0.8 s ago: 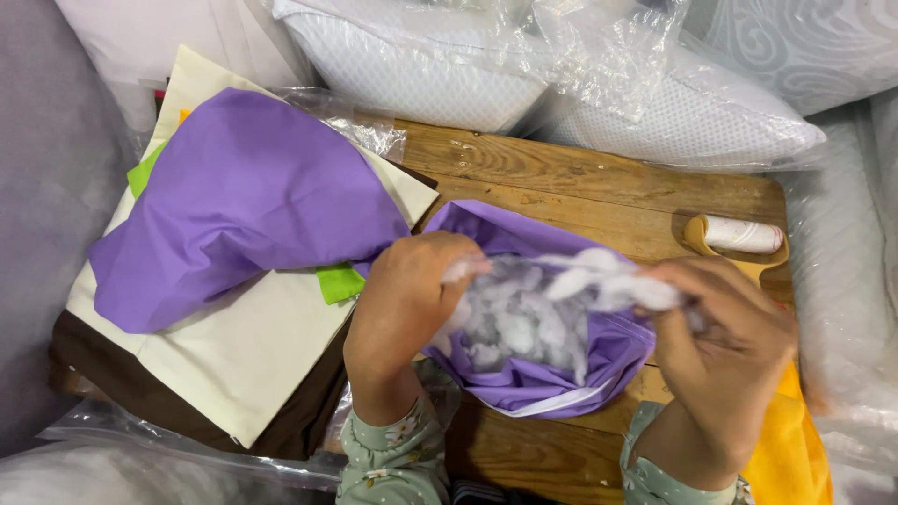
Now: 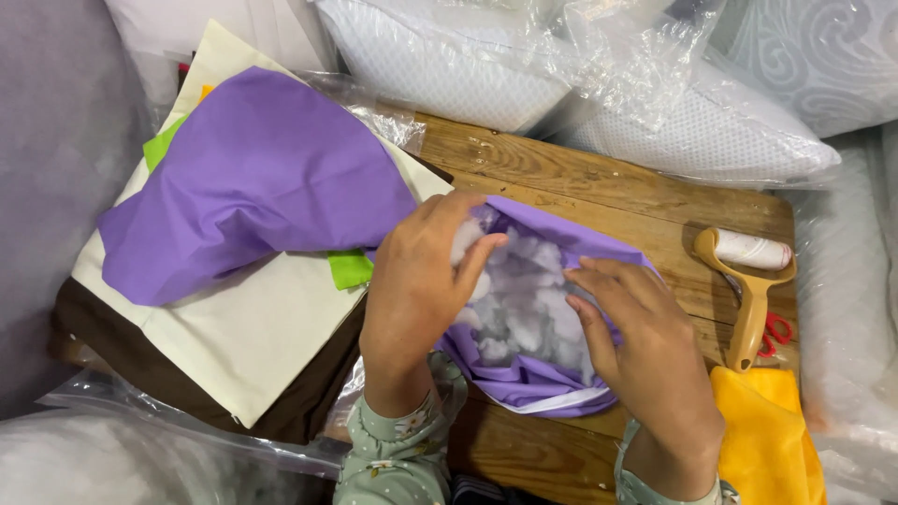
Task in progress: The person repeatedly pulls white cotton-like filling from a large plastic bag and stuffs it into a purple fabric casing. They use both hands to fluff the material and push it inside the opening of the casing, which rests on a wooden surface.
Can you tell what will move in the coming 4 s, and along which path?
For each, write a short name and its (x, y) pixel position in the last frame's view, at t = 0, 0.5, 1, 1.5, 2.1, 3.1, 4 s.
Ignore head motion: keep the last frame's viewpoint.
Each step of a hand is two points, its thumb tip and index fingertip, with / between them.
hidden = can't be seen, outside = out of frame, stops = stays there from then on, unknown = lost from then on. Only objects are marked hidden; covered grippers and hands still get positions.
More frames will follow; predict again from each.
clump of white cotton filling: (470, 250) (495, 239) (586, 300) (506, 265) (408, 209) (418, 209) (576, 313)
left hand: (503, 235)/(486, 200) (539, 228)/(522, 191) (574, 316)/(610, 274) (484, 252)/(496, 233) (387, 181)/(369, 180) (422, 196)/(407, 190) (541, 319)/(575, 280)
right hand: (575, 298)/(562, 272) (559, 299)/(554, 254) (610, 300)/(629, 285) (679, 278)/(686, 272) (625, 303)/(632, 299) (645, 291)/(643, 285) (614, 299)/(610, 295)

